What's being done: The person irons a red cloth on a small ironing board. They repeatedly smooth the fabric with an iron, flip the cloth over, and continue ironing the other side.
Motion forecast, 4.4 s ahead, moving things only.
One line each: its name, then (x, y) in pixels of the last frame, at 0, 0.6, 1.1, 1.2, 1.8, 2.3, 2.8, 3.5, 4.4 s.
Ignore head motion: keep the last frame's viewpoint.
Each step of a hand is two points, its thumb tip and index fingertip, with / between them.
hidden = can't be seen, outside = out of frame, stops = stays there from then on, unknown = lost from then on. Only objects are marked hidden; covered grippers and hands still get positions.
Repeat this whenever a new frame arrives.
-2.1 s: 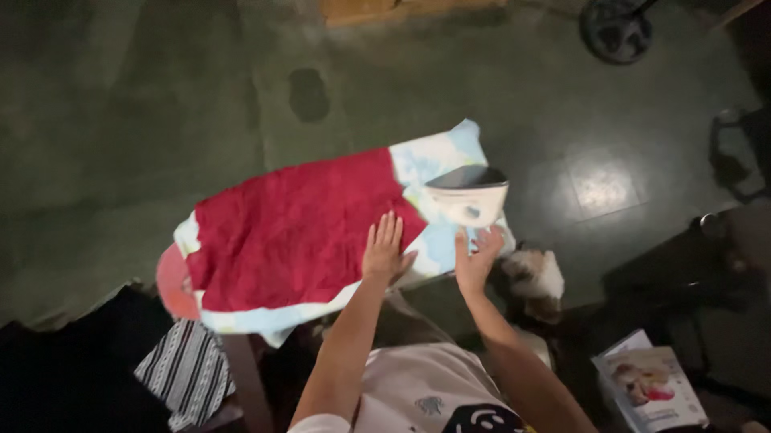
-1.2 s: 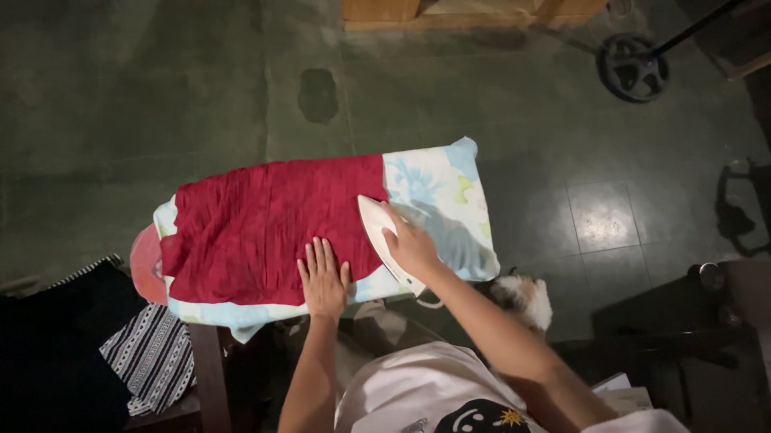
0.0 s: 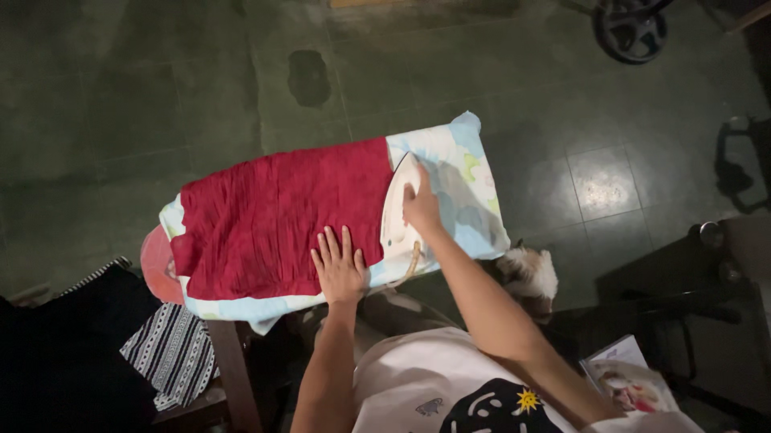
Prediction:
white clothes iron: (404, 210) (405, 224) (409, 240) (410, 255) (404, 230) (411, 245) (393, 246) (390, 245) (389, 252)
red cloth: (284, 221) (284, 221) (284, 221) (284, 221) (284, 221) (284, 221) (284, 221) (317, 207) (318, 212)
left hand: (359, 249)/(344, 225) (357, 248)/(342, 224) (358, 250)/(343, 226) (359, 248)/(343, 224) (352, 247)/(316, 232) (343, 256)/(312, 243) (328, 264)/(293, 255) (294, 260)/(275, 267) (278, 275)/(280, 279)
right hand: (407, 187)/(420, 164) (404, 207)/(414, 181) (400, 226)/(403, 196) (401, 246)/(399, 219) (389, 223)/(383, 196) (399, 242)/(384, 216) (382, 249)/(360, 227) (371, 252)/(350, 234) (390, 267)/(367, 256)

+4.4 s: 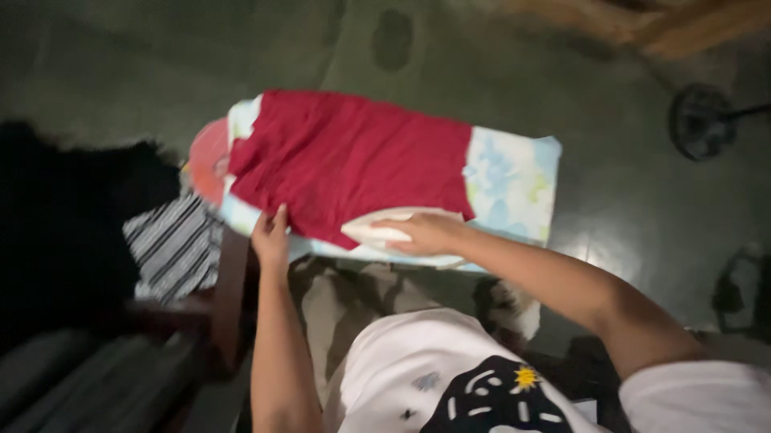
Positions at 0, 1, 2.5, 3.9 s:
white clothes iron: (398, 233) (386, 230) (410, 183) (406, 158)
left hand: (282, 208)/(282, 213) (264, 214)/(256, 211) (346, 206)/(345, 177) (340, 206)/(338, 174)
right hand: (393, 247)/(376, 228) (369, 230)/(353, 203) (407, 162)/(427, 141) (410, 135)/(429, 117)

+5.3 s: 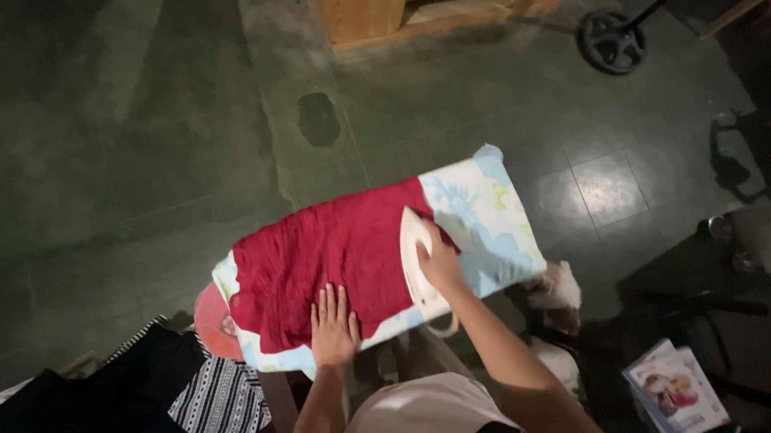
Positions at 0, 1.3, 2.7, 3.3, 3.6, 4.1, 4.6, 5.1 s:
white clothes iron: (422, 263) (444, 233) (426, 290) (390, 250) (379, 273) (375, 280) (372, 291) (372, 314)
left hand: (352, 312)/(339, 285) (350, 310)/(336, 283) (349, 310)/(334, 283) (351, 307)/(332, 281) (336, 319)/(310, 296) (329, 324)/(301, 303) (328, 322)/(301, 301) (294, 320)/(251, 321)
right hand: (418, 245)/(426, 221) (446, 210)/(459, 191) (421, 280)/(423, 254) (378, 231)/(381, 205) (372, 262)/(371, 236) (365, 266)/(364, 238) (359, 277)/(355, 250) (357, 308)/(341, 282)

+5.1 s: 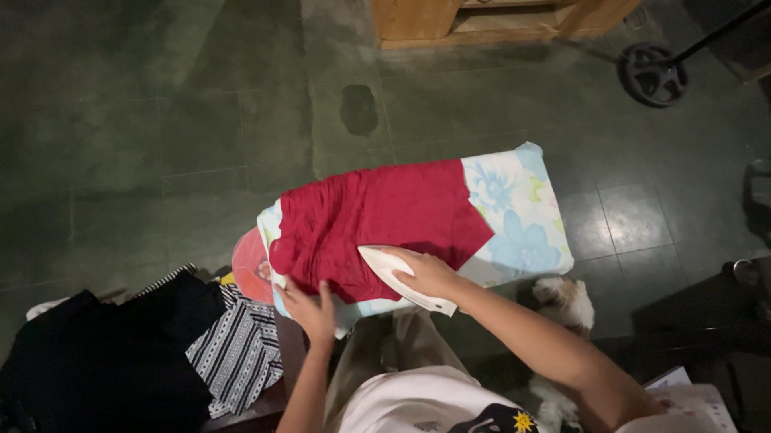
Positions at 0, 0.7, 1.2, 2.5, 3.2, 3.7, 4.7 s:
white clothes iron: (406, 278) (371, 271) (368, 276) (405, 281) (456, 259) (441, 247) (429, 236)
left hand: (325, 282)/(285, 275) (283, 272)/(282, 272) (281, 274)/(274, 268) (277, 276)/(268, 267) (345, 268)/(340, 256) (392, 269)/(375, 245) (391, 271)/(374, 245)
right hand: (393, 271)/(381, 244) (357, 270)/(345, 246) (353, 286)/(333, 269) (396, 298)/(371, 284) (448, 241)/(453, 218) (432, 233)/(433, 209) (423, 219)/(429, 194)

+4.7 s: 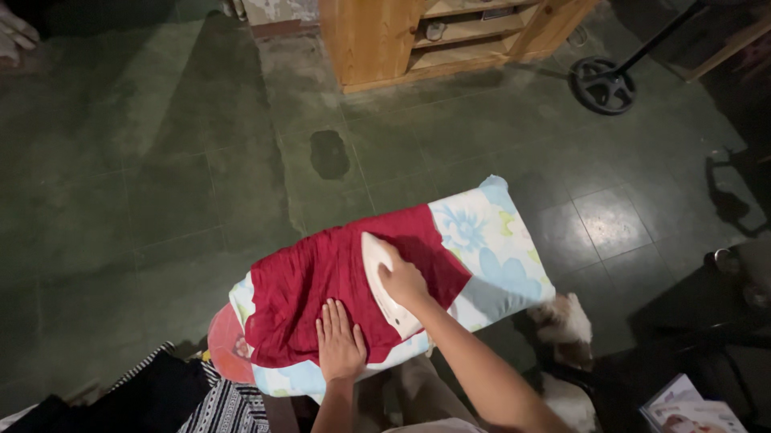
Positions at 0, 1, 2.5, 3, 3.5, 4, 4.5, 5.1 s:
white clothes iron: (390, 284) (409, 275) (425, 272) (405, 272) (389, 272) (375, 272) (375, 270) (370, 285)
left hand: (357, 325)/(337, 301) (355, 323)/(335, 298) (353, 323)/(334, 300) (353, 326)/(334, 303) (355, 328)/(337, 304) (353, 324)/(337, 301) (346, 346)/(320, 326) (343, 348)/(316, 327)
right hand: (381, 267)/(384, 242) (411, 251)/(421, 231) (416, 248)/(422, 222) (396, 256)/(397, 231) (380, 252)/(381, 229) (363, 254)/(365, 230) (362, 250)/(366, 228) (357, 268)/(356, 242)

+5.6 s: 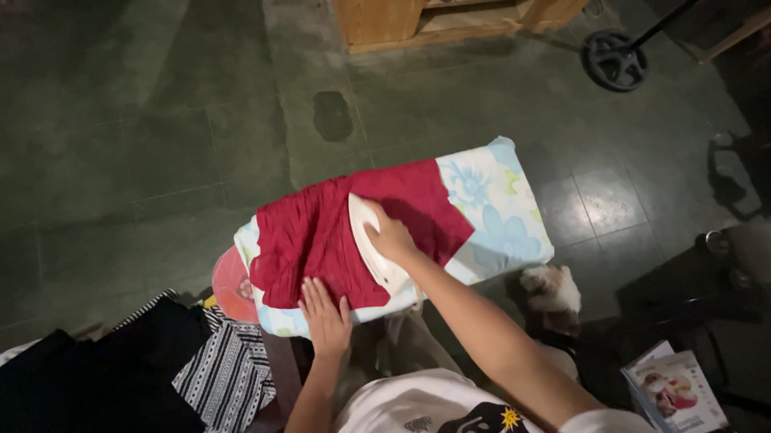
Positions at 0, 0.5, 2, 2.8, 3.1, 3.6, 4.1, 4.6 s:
white clothes iron: (377, 242) (382, 241) (425, 234) (434, 220) (428, 267) (395, 202) (376, 225) (403, 262)
left hand: (344, 298)/(316, 278) (340, 298)/(308, 281) (370, 240)/(357, 214) (363, 248)/(350, 223) (355, 254)/(342, 230) (353, 260)/(340, 235) (344, 253)/(330, 232) (330, 254)/(318, 237)
right hand: (366, 227)/(368, 202) (372, 227)/(372, 201) (414, 219)/(426, 195) (433, 200)/(447, 182) (422, 260)/(426, 233) (385, 184)/(387, 160) (361, 214)/(356, 186) (387, 262)/(371, 236)

